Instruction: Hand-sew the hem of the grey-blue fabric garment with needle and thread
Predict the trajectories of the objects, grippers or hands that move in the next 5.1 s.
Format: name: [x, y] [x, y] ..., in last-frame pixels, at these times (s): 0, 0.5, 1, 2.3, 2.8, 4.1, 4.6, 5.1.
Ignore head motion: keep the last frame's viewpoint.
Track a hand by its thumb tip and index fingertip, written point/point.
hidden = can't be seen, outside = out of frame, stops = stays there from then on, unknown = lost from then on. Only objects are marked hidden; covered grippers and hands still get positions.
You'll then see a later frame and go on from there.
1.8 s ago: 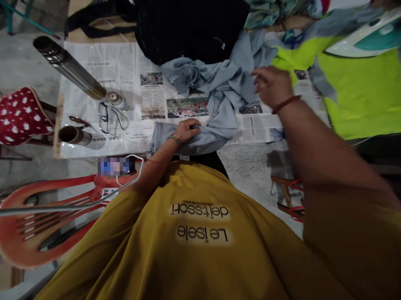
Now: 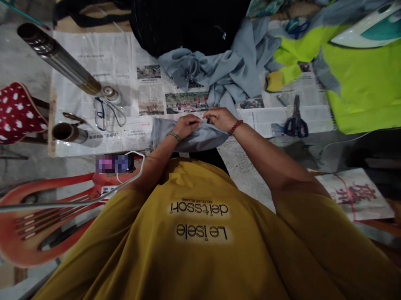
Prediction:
right hand: [206, 117]/[202, 119] [198, 114]/[203, 115] [202, 116]/[202, 119] [200, 124]/[199, 124] [202, 125]/[199, 125] [204, 128]/[200, 130] [203, 120]/[200, 124] [202, 121]/[198, 123]

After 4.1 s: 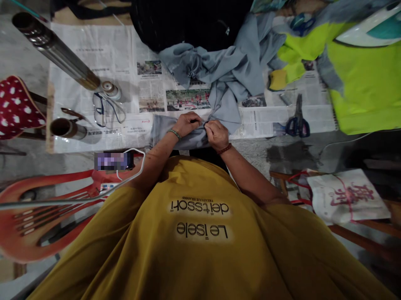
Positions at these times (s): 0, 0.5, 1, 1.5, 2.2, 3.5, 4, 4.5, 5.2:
sewing needle with thread: [204, 123] [202, 120] [202, 121] [208, 105] [209, 104] hidden [291, 44] [203, 128] [202, 126]
right hand: [205, 126]/[201, 128] [204, 118]/[201, 121] [203, 118]/[199, 120] [209, 101]/[206, 102] [210, 94]/[206, 99] unknown

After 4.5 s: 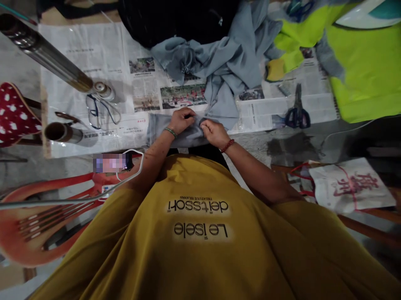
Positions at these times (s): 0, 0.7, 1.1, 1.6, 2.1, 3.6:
sewing needle with thread: [200, 125] [200, 122] [200, 120] [198, 119] [198, 121] [199, 112]
right hand: [200, 126]/[199, 130] [198, 123]/[198, 128] [200, 122]/[198, 126] [197, 120]/[195, 123] [197, 120]/[197, 126] [197, 99]/[200, 103]

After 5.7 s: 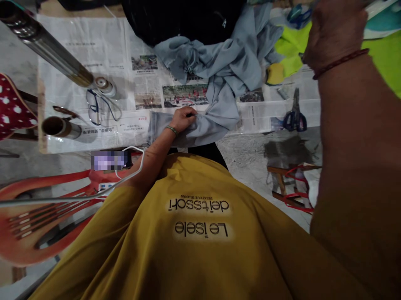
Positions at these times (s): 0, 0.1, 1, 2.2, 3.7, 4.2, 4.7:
sewing needle with thread: hidden [296, 32] [215, 108] [219, 111] [201, 120] [199, 115] [198, 114]
left hand: [193, 116]/[196, 117] [193, 117]/[195, 117] [190, 122]/[189, 121] [198, 121]/[196, 124] [197, 124]/[196, 126] [196, 124]/[197, 125] [195, 123]/[198, 123]

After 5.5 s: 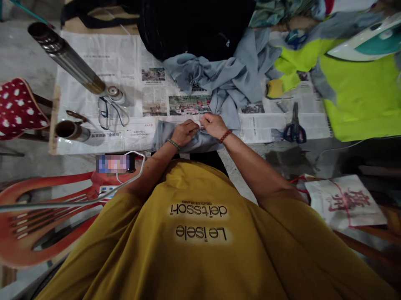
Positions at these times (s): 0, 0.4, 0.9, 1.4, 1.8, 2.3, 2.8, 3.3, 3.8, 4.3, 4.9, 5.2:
sewing needle with thread: [200, 122] [207, 103] [204, 124] [197, 124] [197, 124] [196, 125] [197, 125] [197, 124] [198, 124] [201, 124] [205, 109] [202, 107]
right hand: [197, 120]/[203, 126] [206, 108]/[203, 109] [204, 130]/[200, 125] [198, 126]/[195, 127] [197, 124]/[195, 126] [196, 125]/[194, 126] [197, 125]/[195, 124] [197, 125]/[197, 124] [196, 122]/[198, 125] [203, 115]/[205, 121] [203, 105]/[202, 108] [196, 107]/[197, 110]

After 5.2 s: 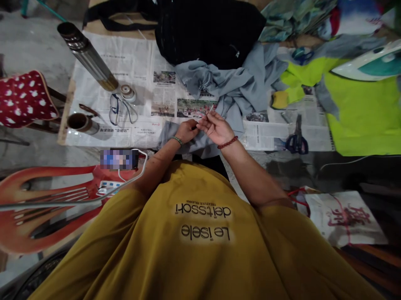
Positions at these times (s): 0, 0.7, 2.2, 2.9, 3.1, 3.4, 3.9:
sewing needle with thread: [210, 111] [270, 82] [203, 132] [201, 128] [201, 130] [201, 128] [211, 115]
right hand: [204, 110]/[205, 114] [268, 84]/[256, 85] [202, 134]/[199, 136] [201, 129]/[198, 132] [200, 130]/[199, 135] [201, 129]/[198, 133] [209, 114]/[210, 119]

